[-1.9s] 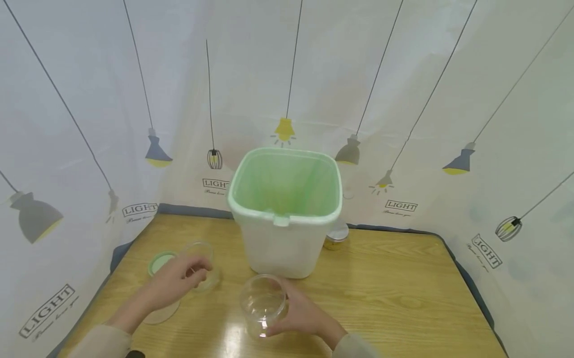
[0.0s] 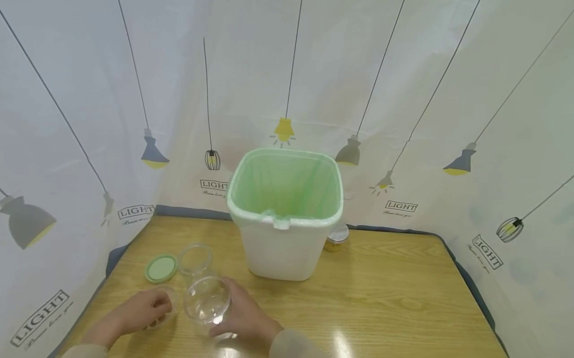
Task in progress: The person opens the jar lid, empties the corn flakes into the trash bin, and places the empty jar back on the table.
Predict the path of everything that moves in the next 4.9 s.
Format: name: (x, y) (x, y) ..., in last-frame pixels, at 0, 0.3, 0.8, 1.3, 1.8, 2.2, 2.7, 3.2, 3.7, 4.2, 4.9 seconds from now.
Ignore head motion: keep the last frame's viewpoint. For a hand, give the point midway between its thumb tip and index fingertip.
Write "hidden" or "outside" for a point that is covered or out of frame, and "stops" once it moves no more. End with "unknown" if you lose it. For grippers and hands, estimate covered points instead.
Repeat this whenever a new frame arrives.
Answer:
left hand: (177, 304) (178, 306) (176, 296) (168, 260) (204, 248) (241, 260) (279, 278) (301, 291) (302, 302) (302, 307) (297, 308)
right hand: (216, 299) (215, 297) (222, 295) (230, 296) (246, 291) (282, 291) (336, 268) (347, 245) (334, 232) (333, 227) (336, 228)

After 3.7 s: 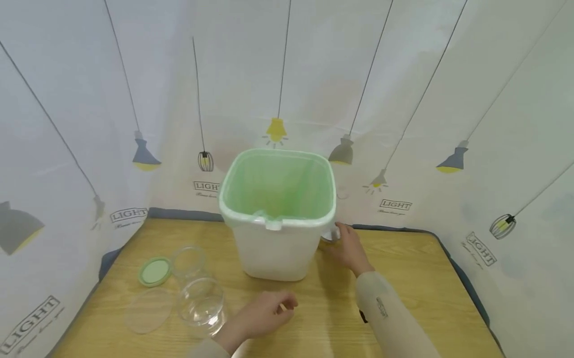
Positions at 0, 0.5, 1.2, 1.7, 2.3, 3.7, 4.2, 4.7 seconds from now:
small clear jar of corn flakes: (328, 242) (328, 240) (330, 239) (330, 245) (338, 271) (305, 316) (305, 310) (302, 316)
silver metal jar lid: (331, 233) (331, 231) (332, 231) (333, 236) (339, 260) (305, 306) (304, 299) (302, 306)
left hand: (297, 303) (296, 308) (292, 308) (291, 310) (290, 305) (312, 304) (312, 295) (312, 301)
right hand: (329, 232) (328, 227) (331, 228) (324, 237) (335, 258) (300, 300) (299, 296) (295, 297)

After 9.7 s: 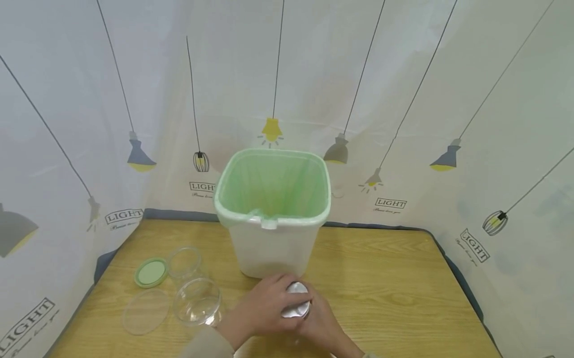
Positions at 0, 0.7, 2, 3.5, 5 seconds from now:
small clear jar of corn flakes: (296, 310) (295, 313) (297, 312) (296, 311) (326, 298)
silver metal jar lid: (295, 300) (294, 303) (296, 302) (295, 298) (282, 309)
left hand: (308, 302) (304, 307) (306, 305) (307, 297) (294, 299)
right hand: (288, 294) (287, 294) (289, 296) (287, 296) (322, 289)

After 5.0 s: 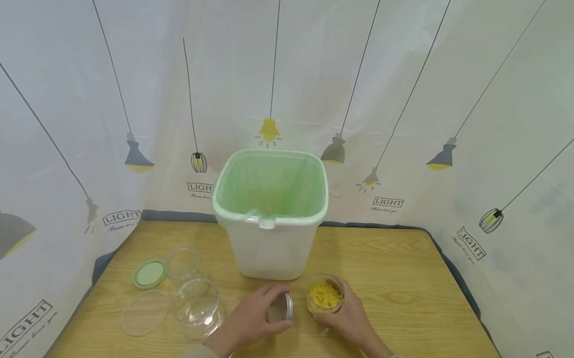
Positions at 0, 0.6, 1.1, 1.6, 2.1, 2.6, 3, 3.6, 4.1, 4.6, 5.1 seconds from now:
small clear jar of corn flakes: (325, 297) (325, 297) (326, 296) (325, 297) (326, 298) (329, 295) (334, 289) (337, 282) (339, 279) (344, 273) (355, 250)
left hand: (292, 298) (282, 303) (281, 304) (279, 302) (280, 303) (288, 305) (297, 294) (292, 272) (269, 217) (235, 182) (227, 179)

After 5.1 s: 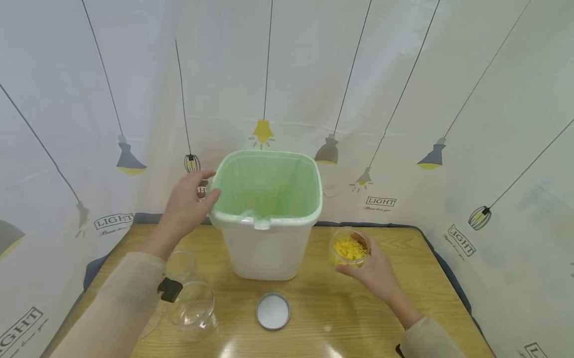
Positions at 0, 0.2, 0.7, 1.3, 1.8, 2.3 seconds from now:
small clear jar of corn flakes: (349, 249) (353, 243) (360, 226) (358, 197) (343, 177) (328, 168)
left hand: (222, 181) (221, 180) (220, 185) (223, 198) (224, 204) (224, 205)
right hand: (343, 245) (346, 240) (352, 224) (350, 197) (335, 179) (324, 171)

